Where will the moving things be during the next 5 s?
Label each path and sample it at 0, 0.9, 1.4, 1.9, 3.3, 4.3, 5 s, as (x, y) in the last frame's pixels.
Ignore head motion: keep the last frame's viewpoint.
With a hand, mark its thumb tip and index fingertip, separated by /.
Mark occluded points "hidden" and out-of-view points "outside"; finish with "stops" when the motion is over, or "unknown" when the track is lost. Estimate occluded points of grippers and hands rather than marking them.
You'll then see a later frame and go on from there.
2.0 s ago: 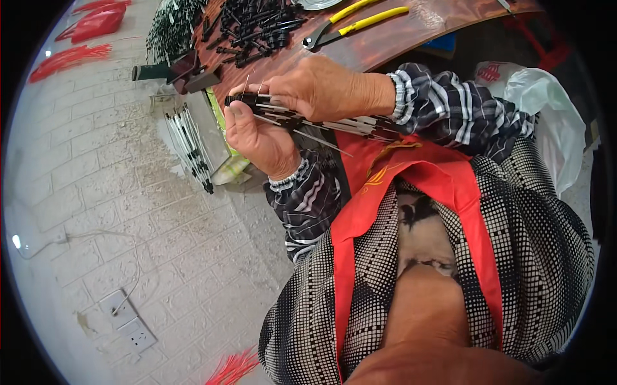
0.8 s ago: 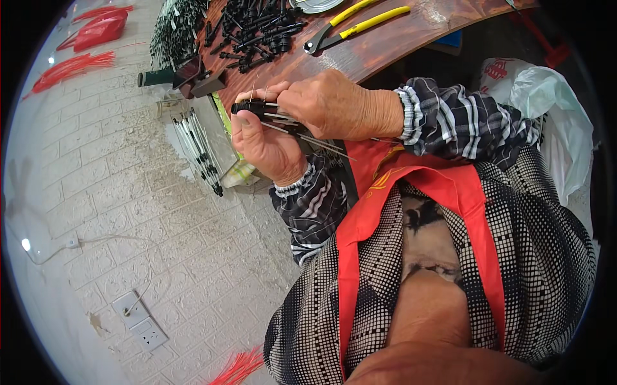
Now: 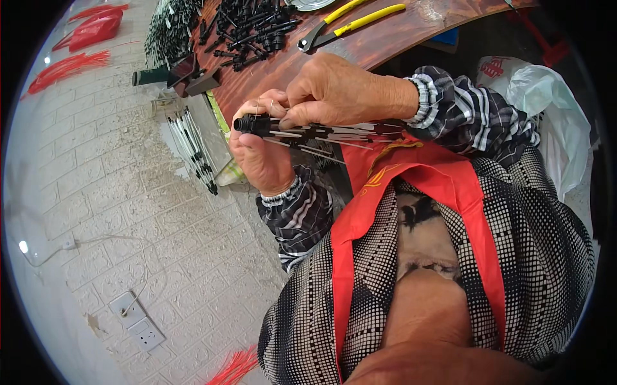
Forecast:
umbrella rib assembly with black hub: (308, 133) (311, 140) (314, 145) (309, 153) (302, 157) (304, 143) (304, 153)
yellow-handled pliers: (343, 21) (343, 21) (343, 21) (343, 21) (343, 21) (338, 27) (349, 41)
left hand: (243, 144)/(260, 104) (253, 159)/(281, 116) (253, 169)/(287, 124) (262, 173)/(287, 102) (270, 159)/(270, 98) (257, 153)/(263, 87) (260, 154)/(267, 95)
right hand: (292, 121)/(312, 106) (306, 133)/(261, 106) (319, 150)/(289, 131) (316, 154)/(288, 139) (294, 137)/(294, 123) (369, 31)/(363, 18) (364, 53)/(341, 32)

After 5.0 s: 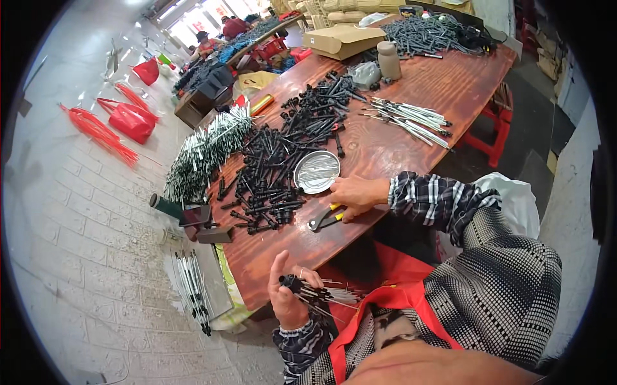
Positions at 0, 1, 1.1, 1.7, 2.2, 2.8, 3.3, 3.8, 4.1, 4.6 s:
yellow-handled pliers: (337, 212) (341, 248) (337, 247) (332, 240) (333, 240) (332, 237) (332, 240) (352, 255) (342, 256) (324, 257)
left hand: (281, 290)/(285, 250) (276, 287)/(286, 247) (274, 290)/(286, 250) (283, 290)/(292, 250) (284, 293)/(296, 251) (288, 292)/(299, 251) (287, 296)/(300, 254) (339, 300)/(305, 259) (332, 302)/(311, 267) (336, 300)/(303, 257)
right hand: (347, 221)/(330, 205) (350, 247)/(334, 239) (344, 244)/(329, 235) (323, 240)/(325, 223) (326, 237)/(304, 222) (326, 232)/(310, 219) (328, 238)/(328, 223) (374, 266)/(358, 262) (378, 269)/(368, 263) (336, 261)/(322, 246)

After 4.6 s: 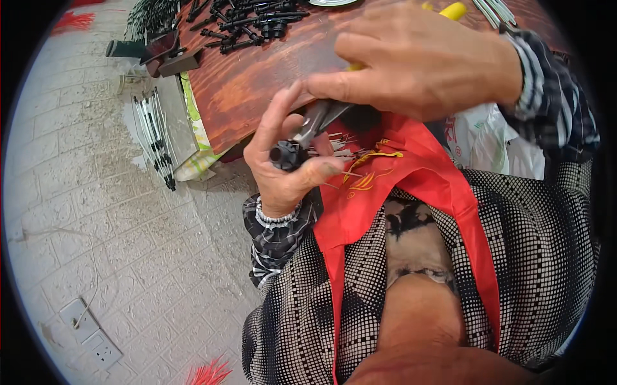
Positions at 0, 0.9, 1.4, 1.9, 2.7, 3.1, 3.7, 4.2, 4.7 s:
umbrella rib assembly with black hub: (310, 154) (310, 151) (309, 150) (309, 140) (319, 148) (324, 153) (323, 152) (319, 148) (328, 153)
yellow-handled pliers: (352, 85) (386, 116) (388, 112) (359, 63) (362, 78) (375, 92) (363, 82) (357, 83) (361, 80)
left hand: (343, 163)/(298, 85) (348, 159)/(315, 96) (348, 162)/(321, 98) (337, 143)/(307, 83) (352, 148)/(299, 87) (359, 175)/(319, 103) (301, 180)/(306, 95) (296, 173)/(305, 92) (274, 189)/(314, 89)
right hand: (359, 99)/(341, 68) (443, 173)/(406, 153) (425, 161)/(395, 141) (353, 56)/(341, 26) (373, 71)/(378, 58) (366, 77)/(359, 64) (373, 95)/(364, 80) (366, 81)/(344, 67) (373, 78)/(382, 64)

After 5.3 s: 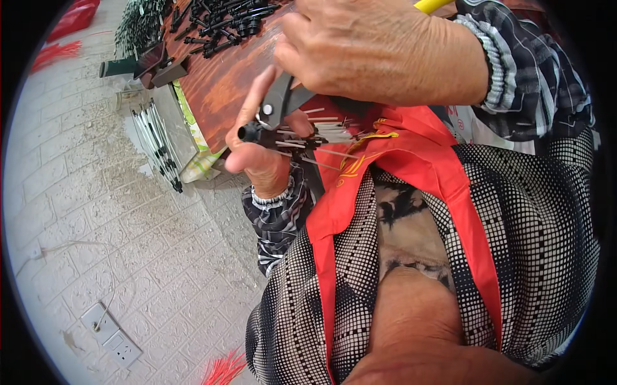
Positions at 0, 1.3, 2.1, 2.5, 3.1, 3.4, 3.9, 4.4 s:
umbrella rib assembly with black hub: (291, 141) (273, 142) (277, 134) (281, 130) (284, 137) (289, 138) (307, 131) (302, 124)
yellow-handled pliers: (313, 67) (263, 106) (295, 83) (325, 64) (320, 71) (315, 66) (353, 91) (348, 81)
left hand: (223, 171)/(264, 69) (200, 178)/(224, 79) (205, 171)/(236, 74) (216, 164)/(241, 76) (217, 172)/(253, 82) (307, 148)/(267, 86) (318, 128)/(297, 101) (310, 127)/(280, 76)
right hand: (326, 57)/(333, 38) (283, 119)/(270, 105) (297, 98)/(288, 89) (319, 64)/(303, 48) (308, 69)/(287, 49) (306, 62)/(297, 44) (374, 121)/(351, 106) (369, 122)/(353, 104)

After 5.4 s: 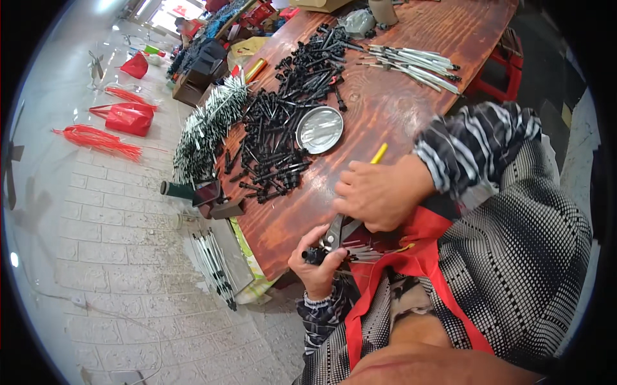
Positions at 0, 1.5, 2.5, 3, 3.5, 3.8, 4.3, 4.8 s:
umbrella rib assembly with black hub: (342, 253) (344, 262) (341, 263) (339, 263) (347, 264) stops
yellow-handled pliers: (359, 205) (360, 222) (354, 217) (351, 214) (359, 215) (369, 222) (377, 224) (370, 214)
left hand: (340, 249)/(317, 226) (346, 278)/(321, 223) (292, 282)/(319, 224) (290, 281)/(317, 225) (329, 291)/(327, 223) (338, 297)/(326, 226) (317, 306)/(339, 226) (308, 298)/(330, 223)
right hand: (356, 219)/(350, 206) (360, 219)/(352, 206) (353, 214)/(346, 198) (351, 212)/(345, 196) (368, 216)/(362, 208) (390, 242)/(396, 230) (402, 231)/(404, 222) (427, 186)/(424, 180)

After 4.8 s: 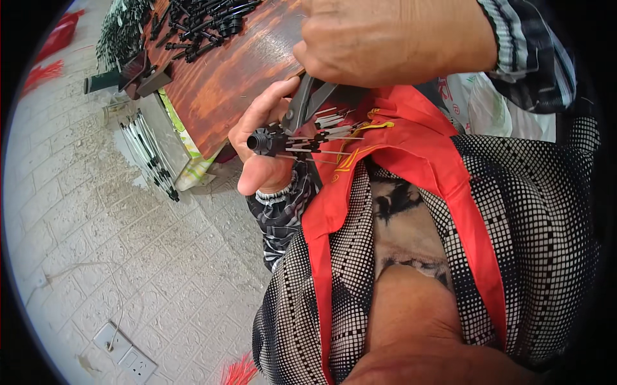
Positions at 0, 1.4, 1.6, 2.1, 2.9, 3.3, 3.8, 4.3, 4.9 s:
umbrella rib assembly with black hub: (304, 141) (236, 169) (242, 173) (244, 184) (241, 185) (240, 183) (227, 182) (204, 120) (249, 61)
yellow-handled pliers: (337, 72) (307, 5) (310, 1) stops
left hand: (244, 193)/(281, 75) (175, 233)/(169, 135) (179, 241)/(173, 133) (185, 250)/(176, 136) (183, 241)/(182, 138) (174, 234)/(178, 129) (157, 250)/(150, 137) (83, 286)/(56, 233) (232, 137)/(252, 104)
right hand: (422, 58)/(417, 50) (288, 37)/(286, 21) (261, 115)/(250, 107) (238, 178)/(222, 174) (244, 183)/(236, 171) (247, 182)/(235, 169) (258, 169)/(250, 163) (296, 169)/(283, 151) (292, 65)/(266, 41)

